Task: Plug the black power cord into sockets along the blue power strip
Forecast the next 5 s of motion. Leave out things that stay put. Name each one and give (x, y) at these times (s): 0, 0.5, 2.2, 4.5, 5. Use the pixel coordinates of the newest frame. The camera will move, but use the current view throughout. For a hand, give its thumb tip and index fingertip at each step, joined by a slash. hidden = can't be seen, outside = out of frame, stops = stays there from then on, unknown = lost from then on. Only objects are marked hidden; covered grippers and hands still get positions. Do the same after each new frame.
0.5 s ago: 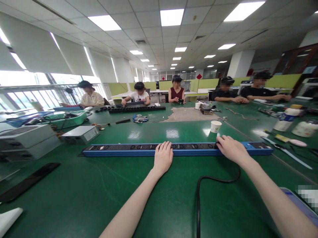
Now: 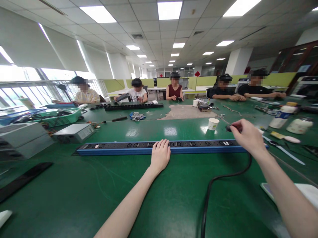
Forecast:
black power cord: (226, 176) (234, 182) (243, 182) (290, 171) (296, 175)
right hand: (231, 128)/(232, 128) (241, 138)/(242, 138) (249, 139)/(249, 139) (264, 139)/(258, 139) (267, 147)/(254, 142)

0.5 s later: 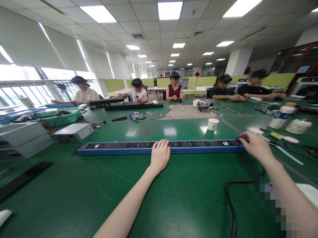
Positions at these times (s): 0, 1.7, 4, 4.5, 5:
black power cord: (234, 182) (242, 182) (290, 171) (295, 175) (272, 176)
right hand: (241, 138)/(241, 138) (249, 139)/(249, 140) (264, 140)/(258, 140) (267, 147)/(253, 142) (258, 140)/(246, 133)

